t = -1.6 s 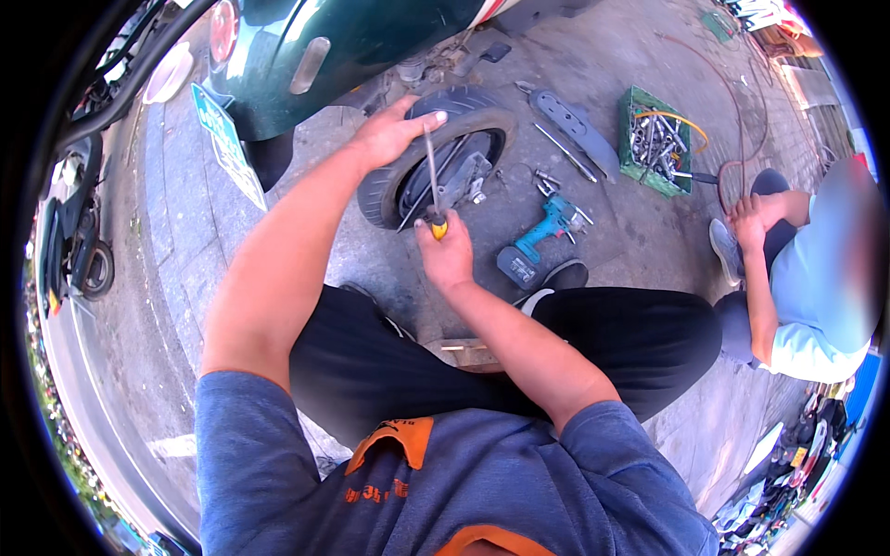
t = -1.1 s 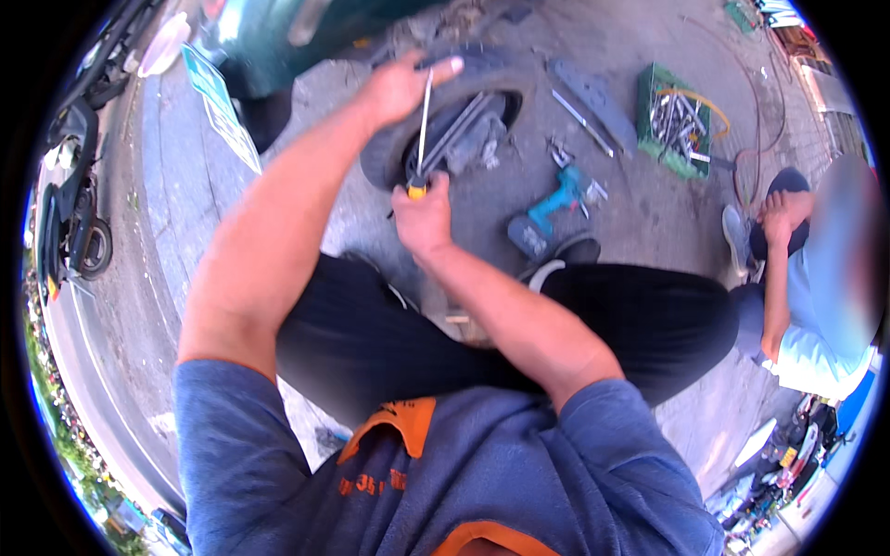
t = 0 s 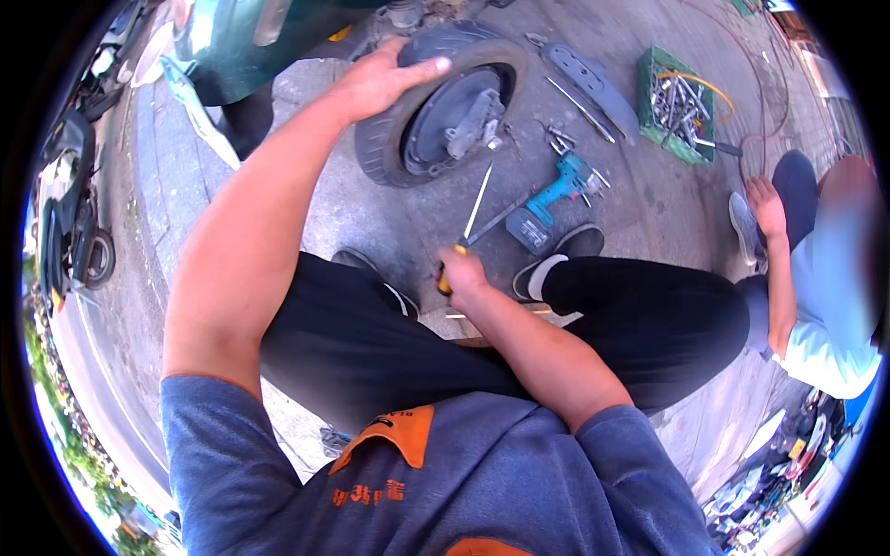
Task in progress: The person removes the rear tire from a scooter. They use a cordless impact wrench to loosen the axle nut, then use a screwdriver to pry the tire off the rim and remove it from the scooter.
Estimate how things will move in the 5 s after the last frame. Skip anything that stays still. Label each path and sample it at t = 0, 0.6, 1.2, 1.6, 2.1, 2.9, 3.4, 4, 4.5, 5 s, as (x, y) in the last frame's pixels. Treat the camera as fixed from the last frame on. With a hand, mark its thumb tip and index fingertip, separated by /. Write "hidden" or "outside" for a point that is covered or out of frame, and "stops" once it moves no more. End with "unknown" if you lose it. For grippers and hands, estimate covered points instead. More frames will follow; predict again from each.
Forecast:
black wheel rim with hub: (456, 121) (458, 116) (450, 110) (467, 112) (474, 108) (469, 102) (471, 102) (461, 103) (454, 109) (450, 109)
yellow-handled screwdriver: (467, 231) (521, 164) (477, 116) (403, 199) (492, 184) (503, 126) (421, 212) (431, 207) (462, 145) (445, 222)
flat steel tire lever: (496, 220) (478, 227) stops
left hand: (446, 67)/(407, 44) (441, 55)/(415, 48) (430, 40)/(399, 41) (463, 48)/(422, 42) (473, 32)/(417, 33) (458, 28)/(407, 29) (456, 26)/(406, 26) (453, 75)/(398, 25) (430, 89)/(388, 28) (427, 85)/(384, 28)
right hand: (437, 248)/(441, 252) (530, 187)/(512, 160) (509, 155)/(492, 121) (368, 226)/(376, 224) (541, 231)/(517, 188) (542, 146)/(544, 133) (392, 245)/(398, 246) (429, 217)/(433, 240) (485, 159)/(504, 148) (444, 249)/(453, 249)

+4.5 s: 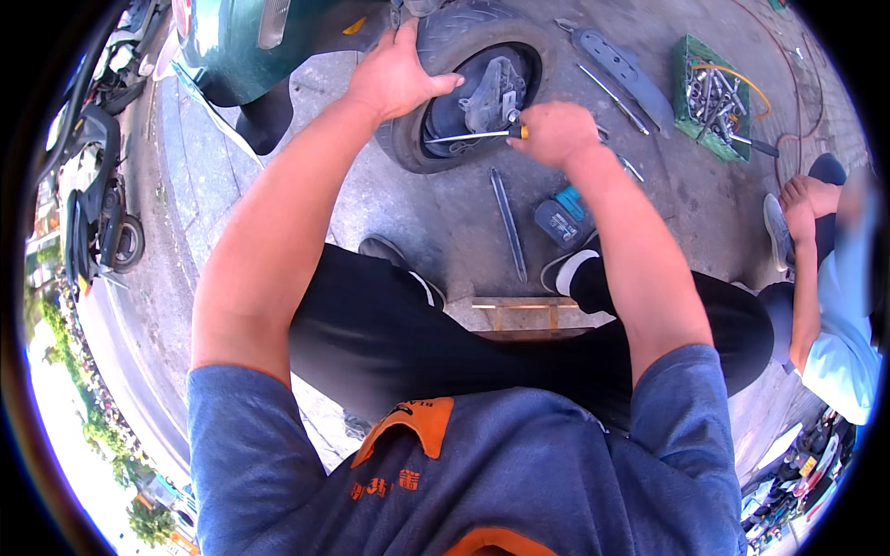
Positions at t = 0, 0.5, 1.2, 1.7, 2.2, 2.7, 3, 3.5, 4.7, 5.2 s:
black rubber scooter tire: (466, 88) (465, 90) (466, 87) (465, 96) (471, 102) (435, 143) (420, 141) stops
black wheel rim with hub: (480, 99) (475, 99) (475, 98) (475, 115) (467, 141) (429, 164) (407, 179) (424, 112) (429, 117) (436, 118)
yellow-handled screwdriver: (489, 135) (474, 211) (469, 194) (532, 240) (583, 114) (446, 123) (445, 113) (538, 99) (529, 123) (534, 109)
left hand: (454, 79)/(407, 17) (450, 74)/(402, 16) (448, 74)/(405, 17) (449, 102)/(403, 36) (433, 124)/(423, 53) (348, 146)/(352, 84) (351, 146)/(360, 157) (370, 113)/(380, 131) (371, 122)/(381, 132) (372, 123)/(381, 129)
right hand: (513, 150)/(533, 138) (472, 239)/(481, 239) (478, 224)/(489, 216) (568, 236)/(567, 232) (626, 143)/(623, 122) (487, 162)/(489, 124) (469, 161)/(477, 122) (580, 112)/(569, 101) (575, 129)/(567, 117) (561, 112)/(561, 101)

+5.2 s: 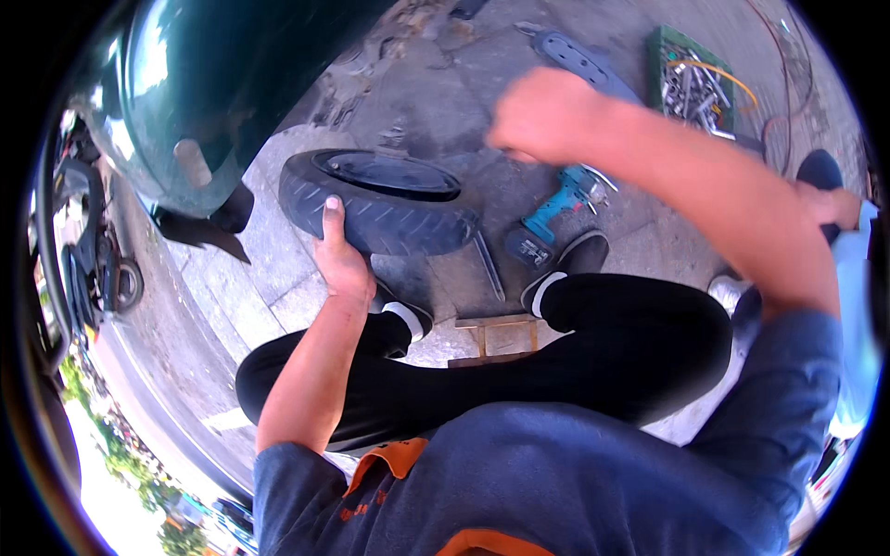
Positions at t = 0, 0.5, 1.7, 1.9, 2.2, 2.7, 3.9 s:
black rubber scooter tire: (380, 204) (383, 198) (432, 140) (449, 140) (461, 142) (425, 181) (446, 196)
black wheel rim with hub: (392, 174) (389, 171) (435, 184) (453, 180) (464, 187) (441, 209) (445, 146)
yellow-handled screwdriver: (480, 175) (484, 162) (465, 117) (480, 116) (486, 120) (426, 126) (546, 56)
left hand: (328, 198)/(341, 188) (353, 189)/(354, 181) (393, 182)/(358, 120) (400, 176)/(370, 97) (422, 184)/(391, 119) (388, 200)/(363, 145) (412, 152)/(388, 148)
right hand: (516, 158)/(515, 146) (532, 172)/(541, 152) (506, 167)/(501, 97) (523, 164)/(516, 99) (522, 167)/(516, 99) (488, 181)/(474, 126) outside

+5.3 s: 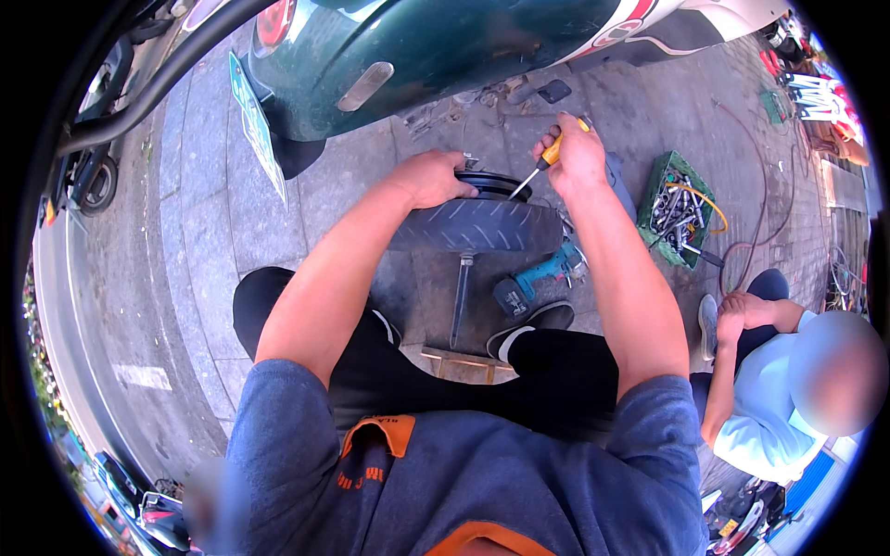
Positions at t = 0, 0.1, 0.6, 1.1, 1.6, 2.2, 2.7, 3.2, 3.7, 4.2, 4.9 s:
black rubber scooter tire: (473, 225) (475, 223) (477, 218) (478, 222) (477, 254) (468, 256) (457, 251) (450, 246) (480, 249) (463, 302) (515, 277)
black wheel rim with hub: (487, 185) (487, 183) (485, 177) (485, 180) (494, 211) (490, 204) (477, 199) (474, 198) (482, 183) (450, 195) (463, 171)
yellow-handled screwdriver: (545, 161) (544, 155) (537, 158) (546, 152) (551, 248) (488, 279) (448, 254) (435, 262) (429, 328) stops
left hand: (474, 193)/(458, 174) (474, 191)/(458, 173) (476, 184)/(464, 167) (475, 185)/(457, 173) (484, 193)/(469, 181) (479, 182)/(464, 162) (436, 204)/(454, 153) (435, 198)/(450, 149) (443, 185)/(452, 154) (460, 177)/(452, 138) (435, 189)/(446, 154)
right hand: (560, 111)/(564, 117) (557, 106)/(559, 114) (552, 108)/(548, 117) (554, 93)/(556, 98) (569, 254)/(582, 228) (490, 329)/(513, 303) (462, 328)/(482, 306) (457, 371)/(474, 349) (421, 277)/(429, 235) (424, 348)/(421, 329) (551, 321)/(589, 265)

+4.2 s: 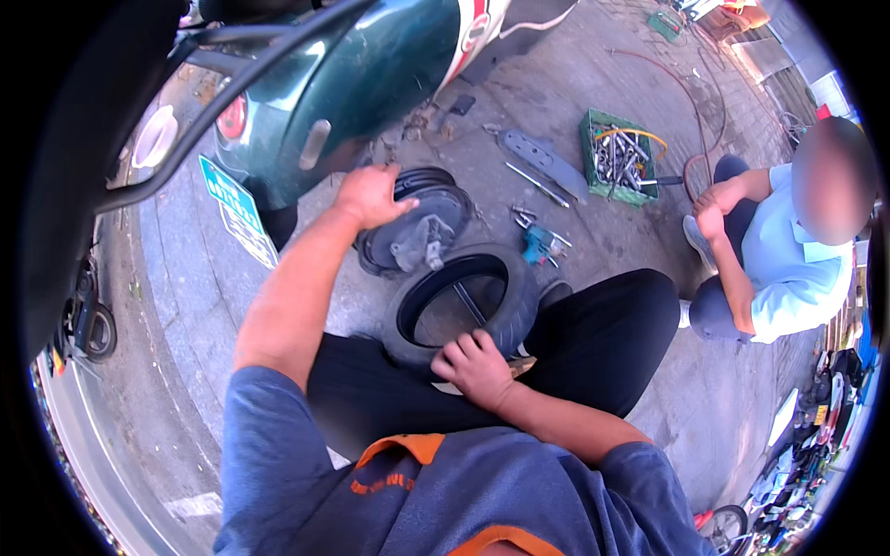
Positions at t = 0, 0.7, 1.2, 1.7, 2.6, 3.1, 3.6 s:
black rubber scooter tire: (460, 303) (480, 241) (540, 199) (557, 203) (589, 260) (712, 515) hidden
black wheel rim with hub: (414, 222) (418, 202) (412, 236) (398, 227) (398, 227) (398, 227) hidden
left hand: (416, 204)/(397, 177) (401, 225)/(399, 194) (397, 244)/(393, 197) (446, 262)/(436, 259) (478, 393)/(465, 392) (315, 244)/(289, 249) (687, 195)/(669, 193)
right hand: (443, 357)/(433, 340) (529, 267)/(531, 203) (577, 230)/(610, 173) (594, 258)/(620, 192) (590, 324)/(594, 269) (709, 534)/(707, 538) unknown

